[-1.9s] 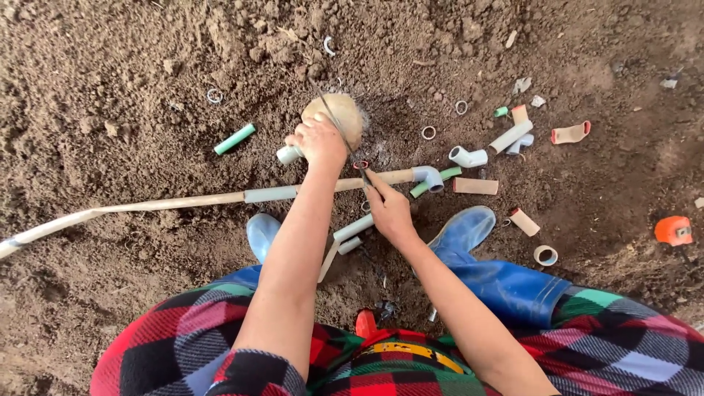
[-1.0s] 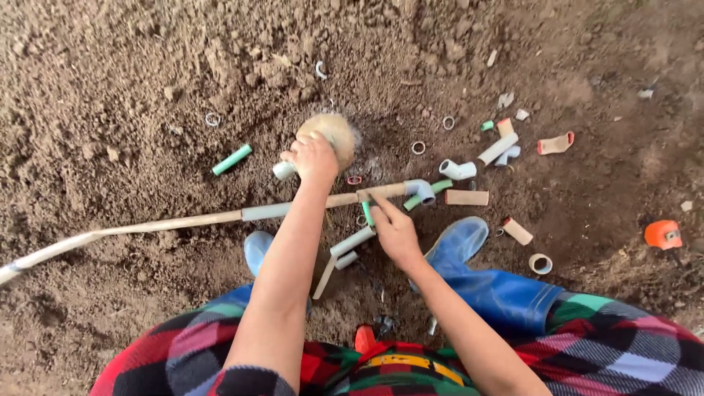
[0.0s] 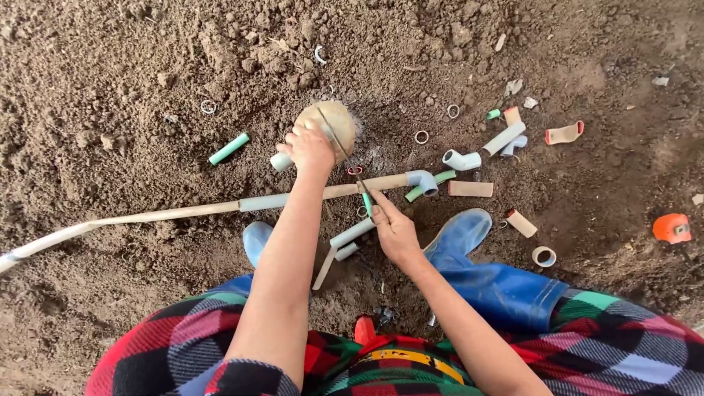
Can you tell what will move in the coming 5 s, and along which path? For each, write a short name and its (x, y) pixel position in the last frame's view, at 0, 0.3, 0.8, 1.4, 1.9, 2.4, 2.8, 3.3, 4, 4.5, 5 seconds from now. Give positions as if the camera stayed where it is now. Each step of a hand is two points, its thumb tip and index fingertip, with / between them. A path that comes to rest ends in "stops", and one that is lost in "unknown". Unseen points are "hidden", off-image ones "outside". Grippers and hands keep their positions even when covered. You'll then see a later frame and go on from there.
right hand: (374, 204)/(372, 188) (372, 206)/(371, 190) (372, 208)/(371, 190) (373, 200)/(370, 185) (371, 207)/(371, 189) (367, 203)/(367, 186) (364, 196)/(364, 181) (368, 199)/(365, 180) (364, 193)/(361, 173) (364, 197)/(361, 179) (367, 205)/(366, 186)

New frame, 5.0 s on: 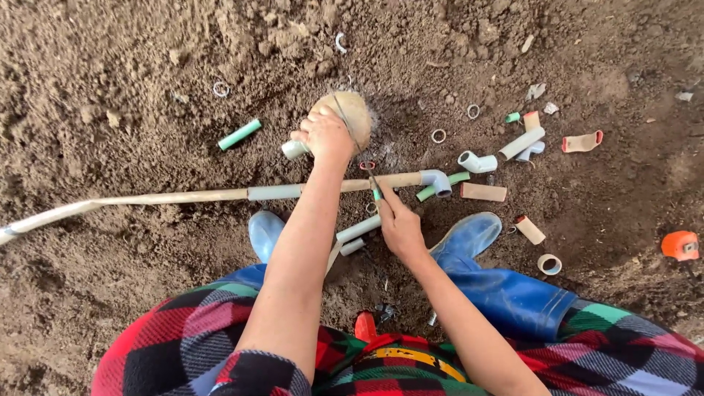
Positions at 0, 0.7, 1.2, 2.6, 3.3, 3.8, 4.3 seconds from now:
right hand: (380, 202)/(379, 183) (375, 191)/(374, 172) (378, 200)/(377, 180) (381, 190)/(377, 168) (381, 194)/(377, 173) (378, 181)/(374, 161) (379, 185)/(376, 163)

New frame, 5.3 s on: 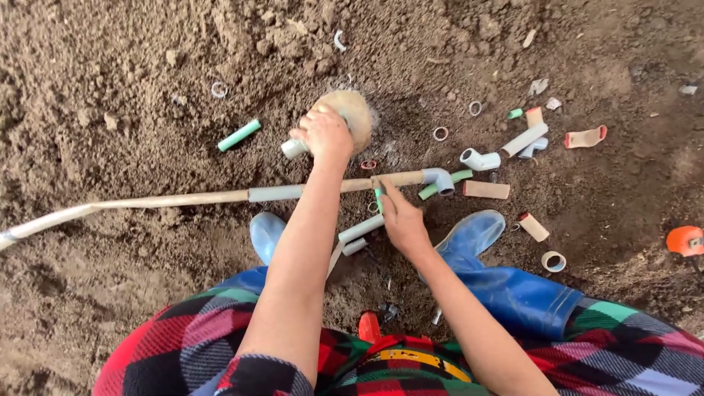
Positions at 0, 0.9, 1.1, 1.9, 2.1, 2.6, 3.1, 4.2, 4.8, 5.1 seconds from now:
right hand: (385, 197)/(382, 176) (382, 190)/(379, 169) (375, 178)/(371, 157) (376, 175)/(373, 151) (386, 194)/(383, 172) (384, 182)/(379, 161) (377, 170)/(375, 148) (386, 189)/(380, 170) (375, 168)/(373, 145) (384, 194)/(380, 172)

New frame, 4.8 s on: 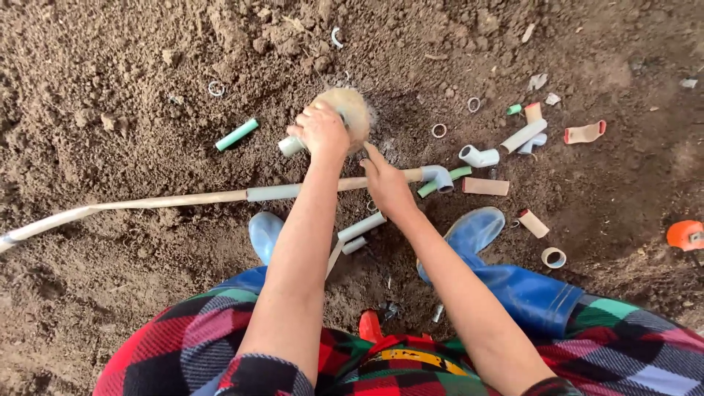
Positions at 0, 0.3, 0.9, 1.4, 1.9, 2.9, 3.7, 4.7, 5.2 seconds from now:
left hand: (335, 124)/(318, 117) (331, 123)/(317, 118) (330, 124)/(316, 116) (327, 124)/(314, 115) (323, 119)/(317, 116) (326, 123)/(315, 116) (321, 121)/(314, 113) stops
right hand: (371, 170)/(369, 147) (381, 195)/(377, 173) (370, 169)/(367, 146) (374, 185)/(369, 158) (378, 198)/(371, 173) (390, 189)/(390, 167) (380, 190)/(377, 172) (371, 172)/(364, 152) (370, 171)/(363, 151)

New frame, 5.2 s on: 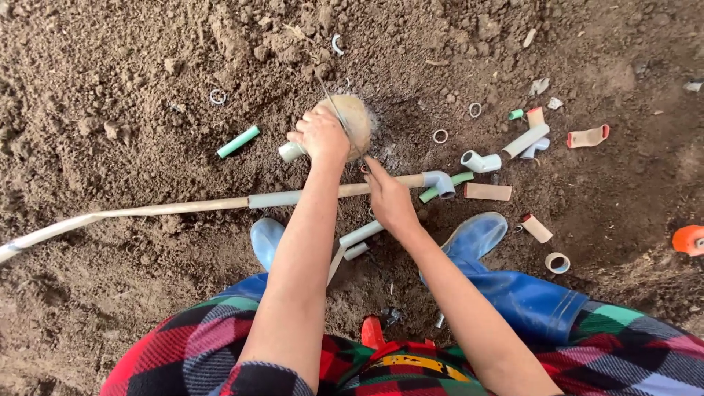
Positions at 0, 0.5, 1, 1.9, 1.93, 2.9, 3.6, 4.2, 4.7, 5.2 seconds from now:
left hand: (326, 130)/(318, 120) (326, 130)/(320, 121) (327, 129)/(318, 118) (238, 45)/(231, 35) (245, 59)/(242, 55) (313, 119)/(327, 95) (336, 133)/(327, 119) (338, 124)/(330, 129) stops
right hand: (375, 178)/(368, 157) (380, 187)/(376, 167) (383, 190)/(377, 167) (411, 204)/(409, 183) (408, 205)/(407, 185) (397, 214)/(396, 192) (408, 219)/(407, 202) (390, 216)/(388, 196) (388, 220)/(386, 200) (387, 225)/(386, 203)

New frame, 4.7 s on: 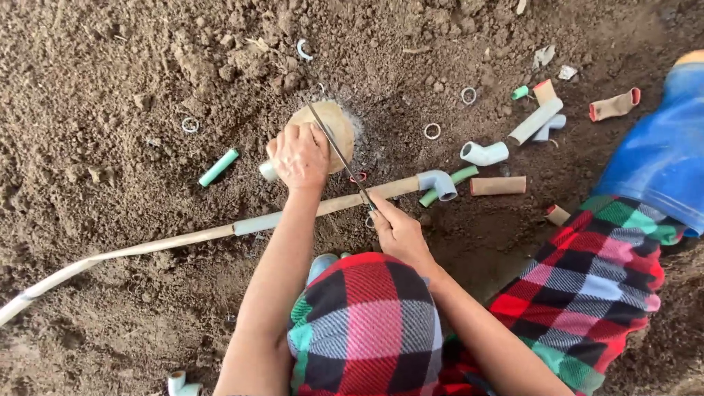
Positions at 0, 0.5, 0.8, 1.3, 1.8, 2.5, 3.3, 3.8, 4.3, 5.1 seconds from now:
right hand: (373, 215)/(371, 194) (374, 220)/(372, 197) (373, 220)/(372, 196) (372, 214)/(365, 191) (370, 201)/(361, 175) (368, 204)/(363, 179) (360, 188)/(355, 163) (361, 191)/(356, 167) (363, 192)/(358, 167) (375, 208)/(369, 183)

